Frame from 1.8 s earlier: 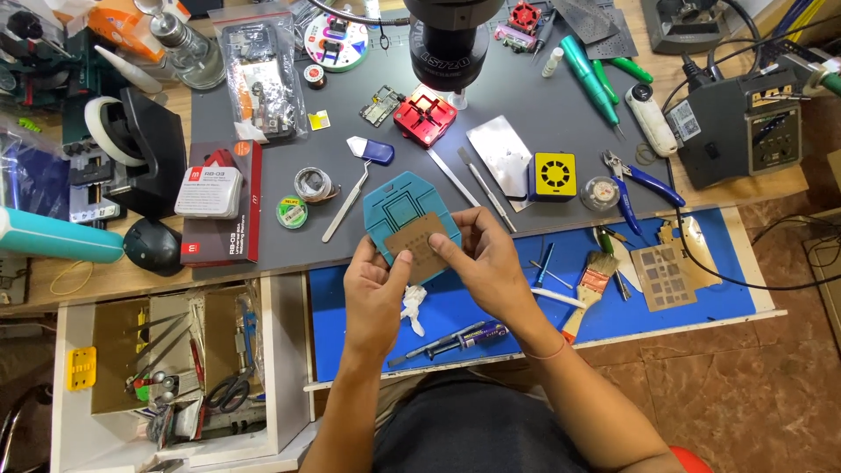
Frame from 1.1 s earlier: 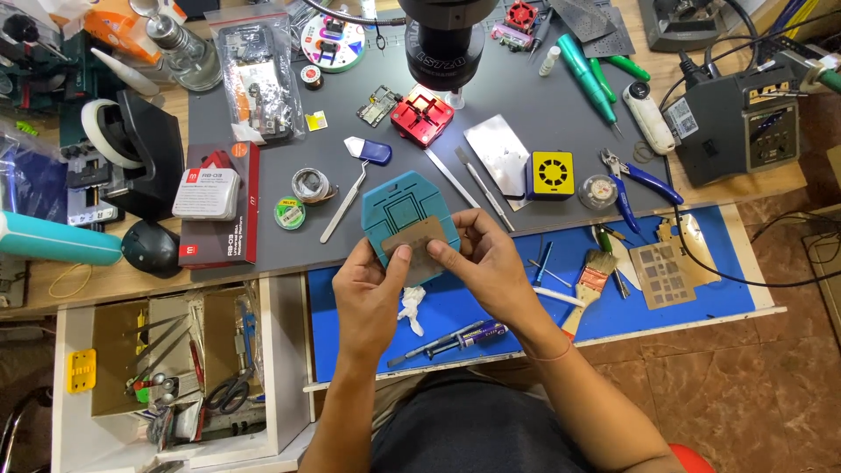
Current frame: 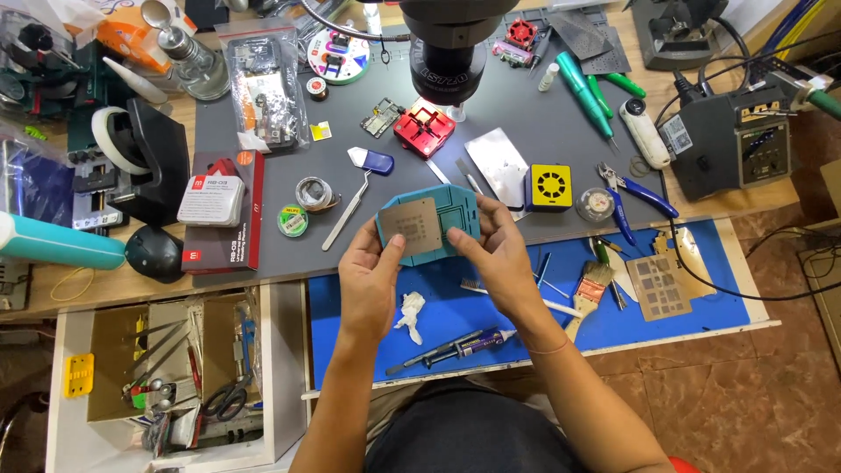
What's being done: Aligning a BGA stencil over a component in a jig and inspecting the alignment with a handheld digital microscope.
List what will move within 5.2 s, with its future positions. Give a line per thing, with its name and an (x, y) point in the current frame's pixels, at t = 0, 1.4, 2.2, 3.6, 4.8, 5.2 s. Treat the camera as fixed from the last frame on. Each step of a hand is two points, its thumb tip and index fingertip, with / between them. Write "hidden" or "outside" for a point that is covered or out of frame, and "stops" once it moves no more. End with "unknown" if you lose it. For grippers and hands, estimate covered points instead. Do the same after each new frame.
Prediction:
teal octagonal reballing jig: (430, 225) (426, 245) (435, 248) (444, 251) (436, 249) (416, 235)
square metal BGA stencil: (410, 227) (408, 247) (415, 252) (423, 256) (410, 253) (396, 239)
left hand: (400, 238)/(393, 210) (416, 245)/(402, 246) (400, 246)/(412, 243) (406, 264)/(408, 237) (410, 255)/(405, 238) (394, 245)/(385, 227)
right hand: (444, 230)/(463, 197) (431, 246)/(462, 198) (429, 253)/(467, 205) (448, 251)/(480, 199) (439, 255)/(465, 206) (647, 129)/(660, 112)

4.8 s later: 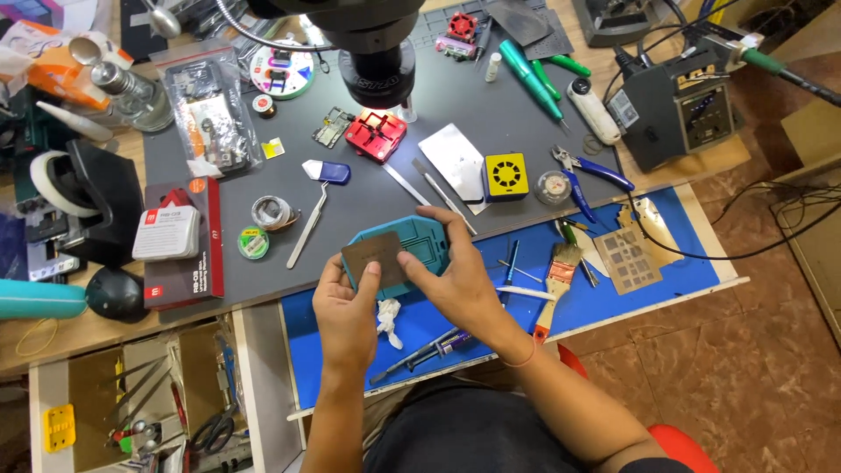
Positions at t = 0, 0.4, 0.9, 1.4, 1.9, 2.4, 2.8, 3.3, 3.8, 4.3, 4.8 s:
teal octagonal reballing jig: (397, 255) (379, 242) (389, 227) (399, 228) (403, 231) (402, 232) (403, 234) (394, 236) (390, 236) (382, 238) (369, 239)
square metal BGA stencil: (373, 261) (359, 249) (368, 234) (379, 236) (380, 239) (381, 241) (382, 243) (370, 246) (371, 245) (363, 248) (352, 254)
white handheld microscope: (594, 110) (603, 109) (603, 128) (409, 264) (414, 260) (416, 261) (415, 264) (429, 255) (445, 242) (453, 235) (530, 184)
left hand: (373, 264)/(367, 247) (356, 254)/(348, 238) (362, 248)/(353, 224) (377, 251)/(366, 226) (382, 263)/(367, 230) (382, 263)/(367, 230) (382, 265)/(367, 231) (370, 263)/(357, 234) (363, 261)/(356, 234) (356, 259)/(345, 234) (357, 253)/(346, 236)
right hand: (399, 260)/(420, 209) (595, 114)/(605, 96) (622, 124)/(600, 119) (409, 287)/(419, 251) (406, 271)/(416, 240) (405, 274)/(417, 242) (408, 277)/(418, 244) (417, 263)/(432, 233) (434, 250)/(456, 221) (439, 248)/(462, 215) (525, 183)/(532, 177)

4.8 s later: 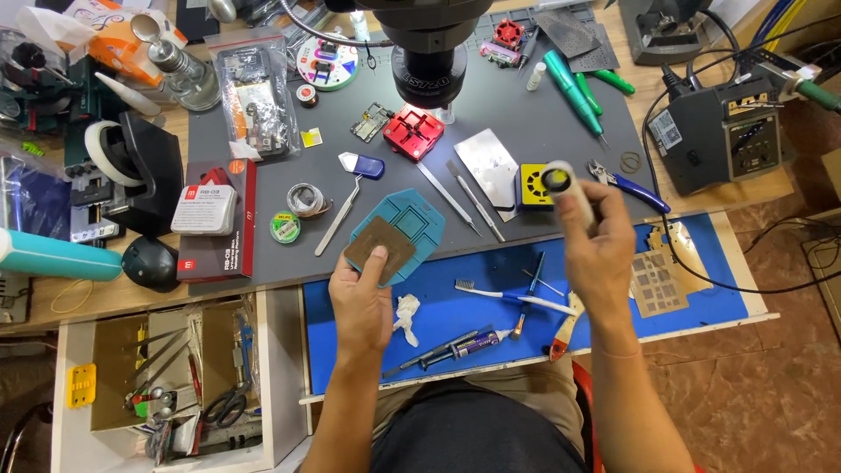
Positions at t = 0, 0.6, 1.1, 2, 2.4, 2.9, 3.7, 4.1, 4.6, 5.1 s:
square metal BGA stencil: (378, 250) (378, 243) (404, 250) (403, 250) (399, 244) (406, 248) (400, 252) (398, 257) (409, 249) (424, 246)
white handheld microscope: (569, 196) (584, 135) stops
left hand: (384, 249)/(374, 231) (369, 244)/(360, 225) (392, 248)/(388, 233) (393, 249)/(390, 232) (385, 250)/(383, 227) (389, 255)/(388, 233) (394, 256)/(385, 244) (397, 262)/(386, 240) (401, 255)/(384, 240) (404, 280)/(392, 259)
right hand: (562, 194)/(569, 188) (512, 172)/(516, 153) (414, 247)/(422, 213) (417, 247)/(427, 200) (428, 241)/(432, 223) (419, 239)/(437, 232) (411, 256)/(420, 223) (414, 261)/(419, 237) (435, 246)/(440, 220) (462, 239)/(464, 211)

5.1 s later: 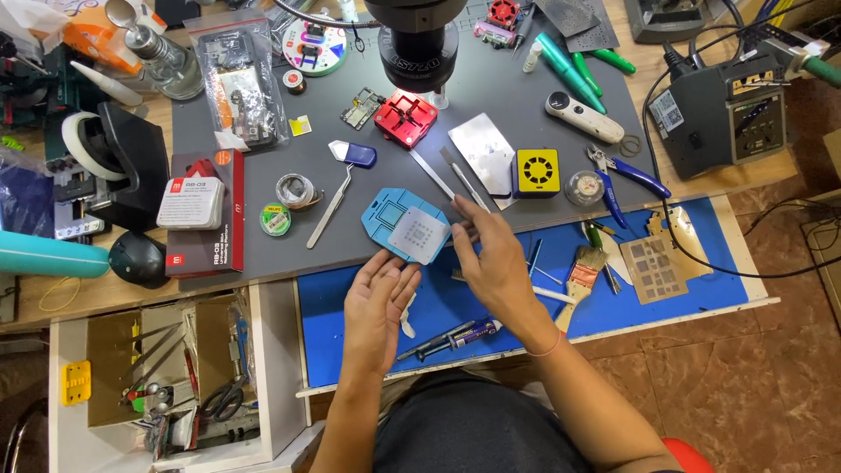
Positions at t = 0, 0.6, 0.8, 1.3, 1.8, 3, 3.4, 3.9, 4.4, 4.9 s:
teal octagonal reballing jig: (406, 225) (406, 225) (406, 225) (406, 225) (406, 225) (406, 225) (406, 225) (402, 231) (390, 254) (417, 231)
square metal BGA stencil: (418, 234) (418, 234) (418, 234) (418, 234) (418, 234) (418, 234) (418, 234) (414, 242) (382, 273) (393, 239)
slim metal scraper knife: (468, 185) (460, 180) (462, 180) (451, 233) (444, 248) (435, 252) (471, 186) (452, 181) stops
left hand: (398, 272)/(386, 250) (433, 279)/(418, 244) (434, 278)/(419, 239) (422, 278)/(414, 244) (418, 280)/(414, 251) (422, 280)/(415, 253) (425, 276)/(414, 254) (382, 270)/(388, 264) (388, 281)/(365, 253) (395, 254)/(376, 216)
right hand: (457, 228)/(458, 200) (466, 189)/(469, 177) (476, 187)/(474, 176) (473, 245)/(457, 229) (464, 261)/(435, 249) (454, 260)/(428, 247) (489, 193)/(485, 182) (424, 210)/(423, 197) (420, 234)/(430, 200) (441, 232)/(446, 203)

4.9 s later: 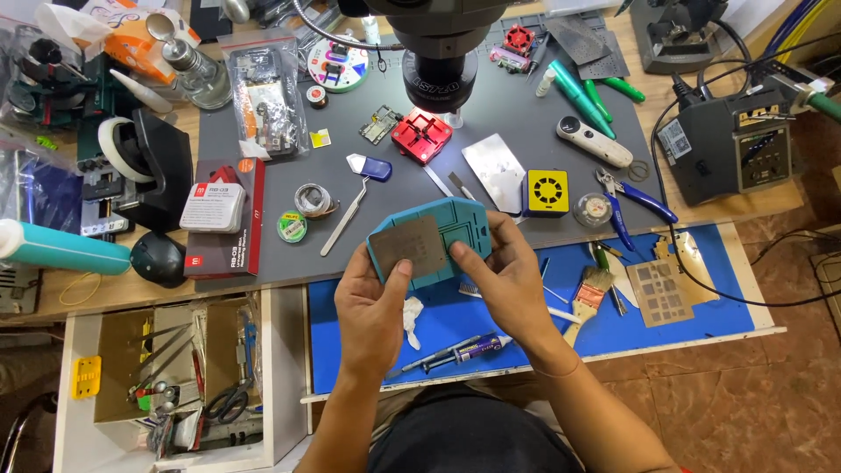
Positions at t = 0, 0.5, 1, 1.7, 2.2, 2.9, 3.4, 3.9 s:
teal octagonal reballing jig: (430, 242) (438, 240) (437, 223) (420, 211) stops
square metal BGA stencil: (407, 248) (415, 245) (418, 227) (403, 214) stops
left hand: (408, 263)/(392, 226) (396, 253)/(398, 218) (387, 233)/(403, 209) (403, 221)/(394, 199) (401, 225)/(393, 203) (408, 216)/(401, 202) stops
right hand: (454, 244)/(460, 216) (460, 242)/(468, 218) (463, 222)/(466, 198) (432, 224)/(457, 179) (428, 228)/(456, 179) (428, 233)/(456, 180) stops

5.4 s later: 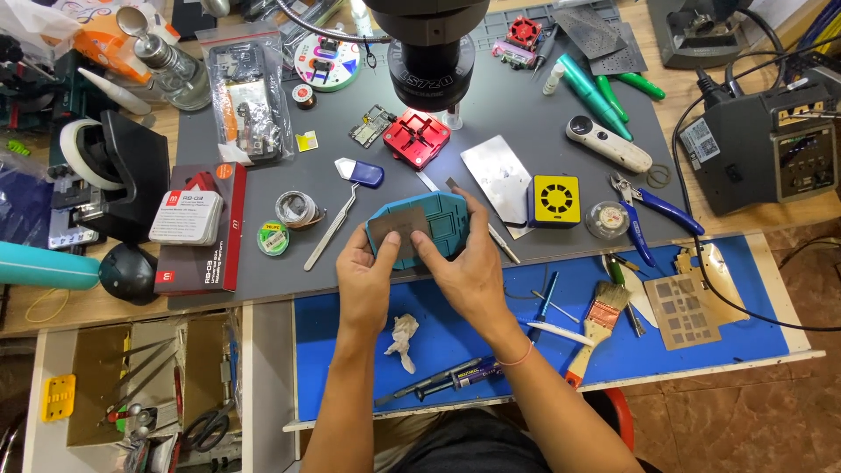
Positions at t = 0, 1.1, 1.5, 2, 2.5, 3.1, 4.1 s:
teal octagonal reballing jig: (418, 230) (426, 219) (447, 189) (410, 208) (417, 211) stops
square metal BGA stencil: (401, 234) (407, 220) (425, 191) (392, 210) (398, 212) stops
white handheld microscope: (608, 145) (608, 145) (608, 145) (606, 141) (541, 189) (428, 239) (429, 242)
left hand: (397, 231)/(400, 217) (403, 227)/(393, 198) (423, 197)/(413, 175) (390, 217)/(376, 192) (405, 217)/(396, 196) (411, 218)/(402, 202) (414, 218)/(406, 205)
right hand: (412, 235)/(457, 187) (432, 221)/(470, 179) (450, 192)/(500, 142) (587, 151)/(604, 123) (535, 189)/(535, 165) (417, 256)/(435, 221) (417, 254)/(430, 221)

